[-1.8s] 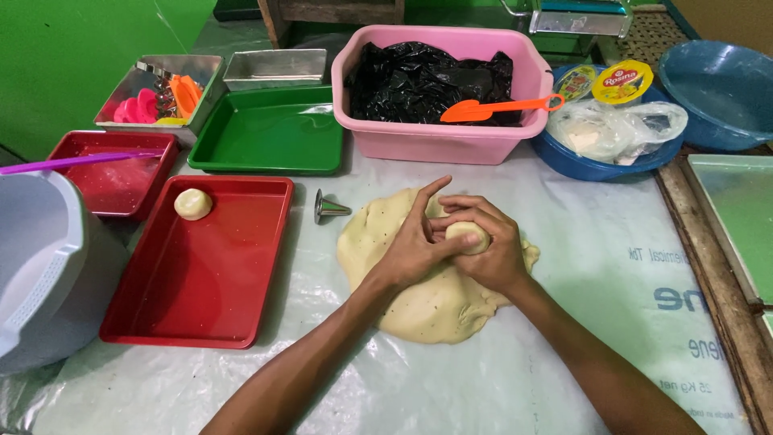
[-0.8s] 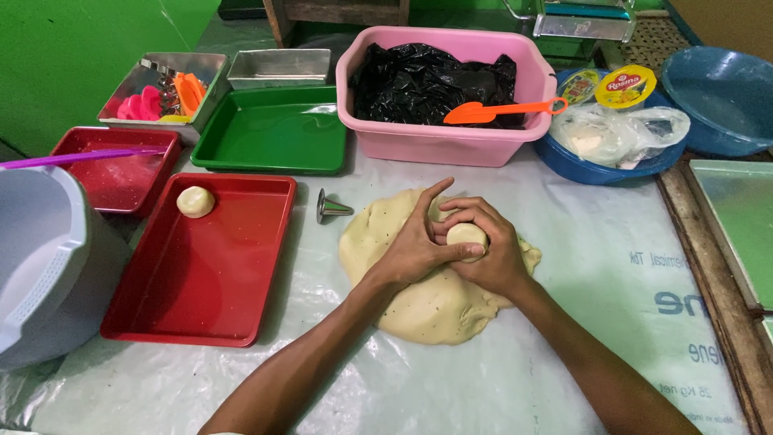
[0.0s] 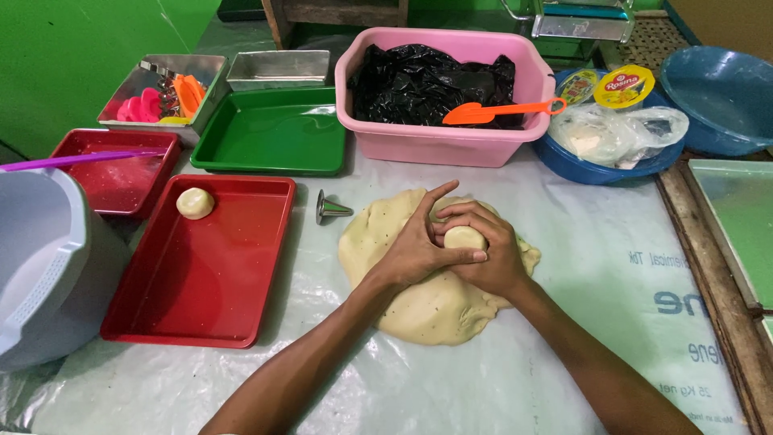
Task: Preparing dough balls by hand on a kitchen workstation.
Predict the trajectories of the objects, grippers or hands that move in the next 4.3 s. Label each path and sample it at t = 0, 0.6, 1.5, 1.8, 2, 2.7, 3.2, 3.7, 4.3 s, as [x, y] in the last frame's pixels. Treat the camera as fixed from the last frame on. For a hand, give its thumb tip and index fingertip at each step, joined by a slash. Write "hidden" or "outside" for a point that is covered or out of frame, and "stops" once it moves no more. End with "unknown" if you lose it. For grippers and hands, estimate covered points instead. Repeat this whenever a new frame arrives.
round dough ball: [464, 240] [448, 227] [444, 230] [442, 230] [443, 230] [441, 230] [443, 231] [445, 233] [453, 234]
left hand: [476, 258]/[456, 181] [454, 215]/[449, 190] [474, 248]/[460, 191] [473, 248]/[458, 192] [469, 248]/[458, 192] [467, 248]/[454, 192] [465, 246]/[449, 188] [450, 220]/[444, 193] [463, 233]/[443, 190]
right hand: [434, 246]/[441, 231] [435, 244]/[451, 208] [449, 231]/[439, 215] [445, 233]/[438, 218] [448, 232]/[437, 218] [441, 238]/[436, 218] [452, 233]/[437, 217] [427, 252]/[434, 210] [431, 248]/[446, 216]

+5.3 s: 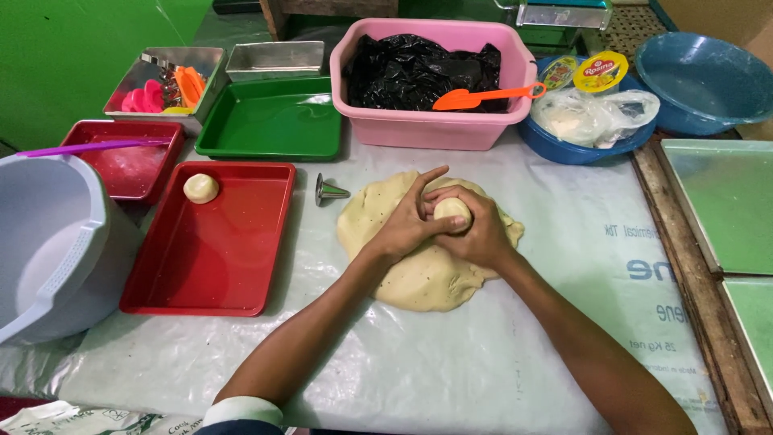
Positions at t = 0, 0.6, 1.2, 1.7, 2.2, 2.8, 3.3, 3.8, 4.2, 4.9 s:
round dough ball: [452, 214] [449, 215] [454, 215] [453, 218] [445, 212] [442, 202] [455, 200] [451, 209] [445, 209] [444, 201]
left hand: [461, 224]/[446, 165] [458, 230]/[446, 170] [455, 213]/[442, 168] [455, 212]/[442, 166] [458, 213]/[438, 172] [443, 193]/[440, 174] [443, 187]/[457, 199] [466, 220]/[459, 224] [467, 217]/[460, 221] [464, 211]/[458, 206]
right hand: [427, 228]/[433, 207] [426, 234]/[430, 207] [424, 227]/[431, 206] [421, 230]/[430, 206] [428, 228]/[431, 194] [444, 216]/[436, 188] [451, 221]/[446, 182] [463, 230]/[446, 197] [457, 233]/[441, 201] [458, 225]/[439, 191]

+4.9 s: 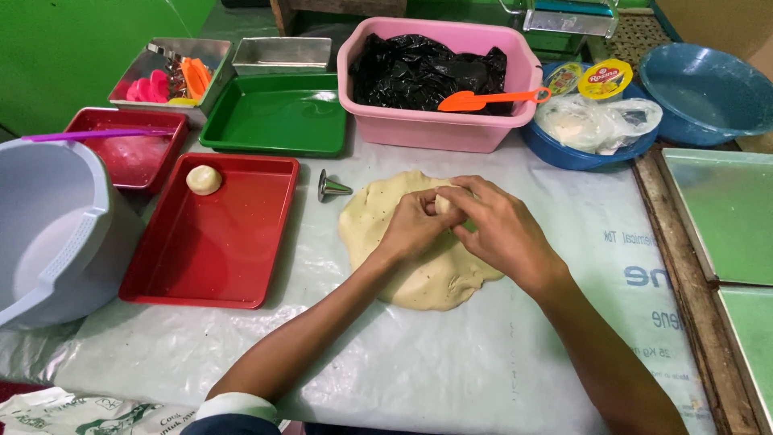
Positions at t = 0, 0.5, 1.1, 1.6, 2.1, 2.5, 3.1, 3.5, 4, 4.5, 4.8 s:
round dough ball: [444, 204] [429, 149] [236, 155] [230, 166] [246, 180] stops
left hand: [464, 215]/[458, 210] [441, 206]/[435, 198] [472, 213]/[471, 184] [463, 214]/[458, 189] [430, 218]/[426, 190] [422, 206]/[425, 183] [490, 266]/[493, 174] [500, 266]/[503, 174] [504, 282]/[507, 183] [509, 290]/[507, 180] [507, 259]/[494, 160]
right hand: [458, 229]/[441, 195] [431, 192]/[423, 129] [247, 170]/[244, 151] [237, 175]/[240, 160] [234, 177]/[230, 159] [470, 181]/[468, 167] [479, 214]/[499, 207] [487, 213]/[511, 210] [499, 225]/[503, 221] [493, 216]/[505, 222] [493, 204]/[504, 220]

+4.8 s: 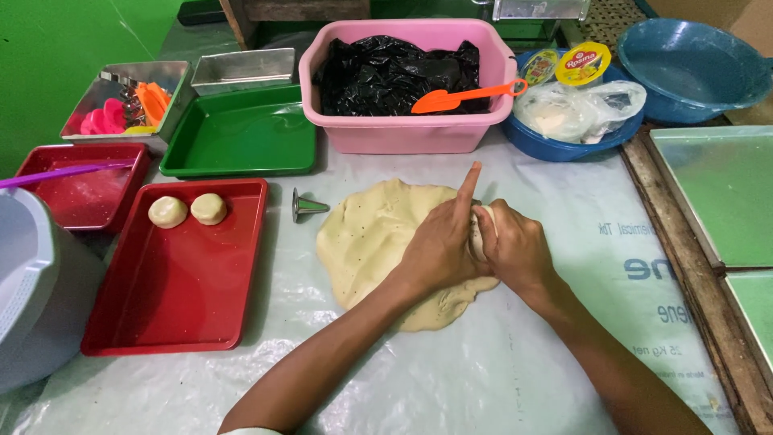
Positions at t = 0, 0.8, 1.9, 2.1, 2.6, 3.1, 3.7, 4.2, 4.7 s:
small lump of dough: [483, 232] [503, 221] [514, 213] [519, 210] [514, 215] [547, 206] [532, 185] [524, 207] [546, 205]
left hand: [495, 266]/[472, 163] [499, 268]/[483, 231] [496, 254]/[488, 226] [499, 250]/[488, 226] [511, 260]/[487, 223] [501, 245]/[489, 229] [492, 240]/[490, 233] [490, 240]/[489, 234] [492, 247]/[489, 234]
right hand: [476, 208]/[489, 223] [490, 196]/[507, 227] [495, 192]/[505, 197] [503, 181]/[510, 186] [491, 189]/[495, 196] [531, 168]/[531, 177] [515, 220]/[529, 154] [520, 196]/[510, 190] [530, 201]/[532, 182]

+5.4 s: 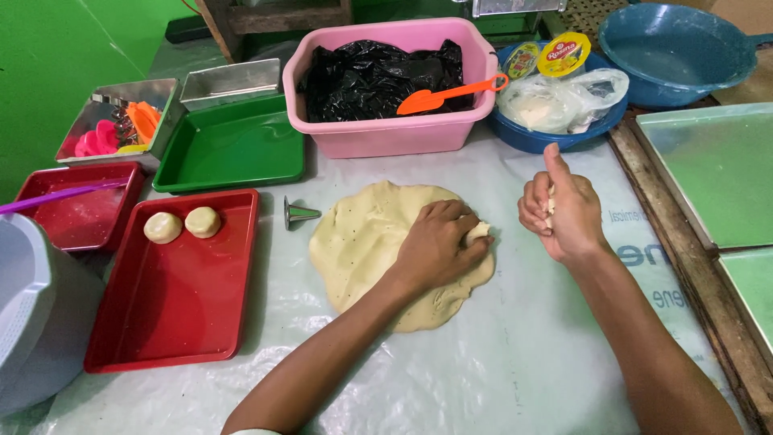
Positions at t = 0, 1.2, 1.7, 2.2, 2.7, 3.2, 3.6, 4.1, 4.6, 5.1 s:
small lump of dough: [550, 207] [510, 220] [512, 213] [541, 204] [522, 219] [541, 227] [514, 217] [498, 229] [520, 208] [533, 213]
left hand: [487, 244]/[477, 235] [481, 239]/[475, 231] [479, 233]/[473, 230] [480, 235]/[473, 230] [480, 237]/[472, 234] [481, 238]/[471, 235] [480, 236]/[469, 235] [480, 239]/[472, 231] [479, 239]/[475, 229] [492, 257]/[480, 211]
right hand: [554, 144]/[545, 209] [480, 227]/[482, 221] [487, 218]/[480, 215] [554, 159]/[534, 197] [502, 192]/[503, 153] [537, 150]/[540, 206] [483, 211]/[500, 227] [478, 223]/[495, 241] [498, 204]/[500, 219] [527, 190]/[524, 169]

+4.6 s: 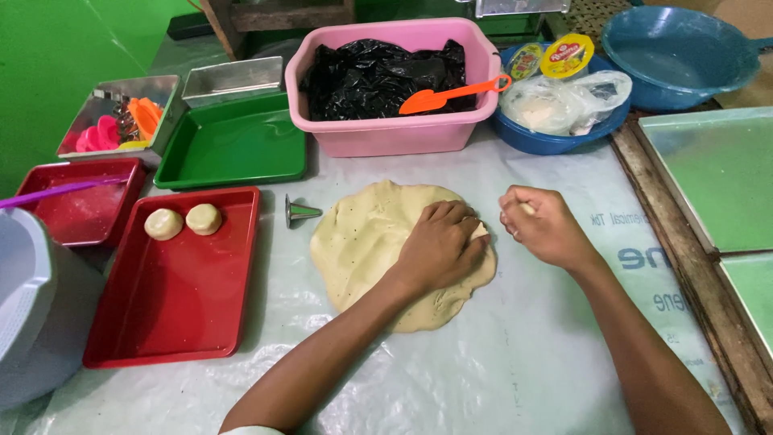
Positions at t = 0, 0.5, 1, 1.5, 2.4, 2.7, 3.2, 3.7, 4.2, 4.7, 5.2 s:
small lump of dough: [525, 210] [538, 216] [510, 225] [491, 217] [431, 211] [432, 212] [431, 211] [433, 211] [439, 209] [439, 216] [430, 215]
left hand: [484, 241]/[479, 231] [497, 260]/[484, 213] [516, 275]/[497, 181] [503, 234]/[489, 203] [453, 198]/[450, 212] [454, 200]/[450, 213] [459, 205]/[452, 218] [461, 206]/[454, 218] [479, 213]/[457, 210] [470, 215]/[464, 191] [467, 205]/[465, 200]
right hand: [503, 207]/[505, 221] [532, 193]/[529, 171] [547, 185]/[515, 179] [521, 185]/[475, 178] [494, 237]/[489, 225] [494, 235]/[492, 231] [486, 228]/[488, 213] [482, 239]/[470, 231] [486, 221]/[476, 217] [478, 209]/[485, 194] [464, 221]/[456, 207]

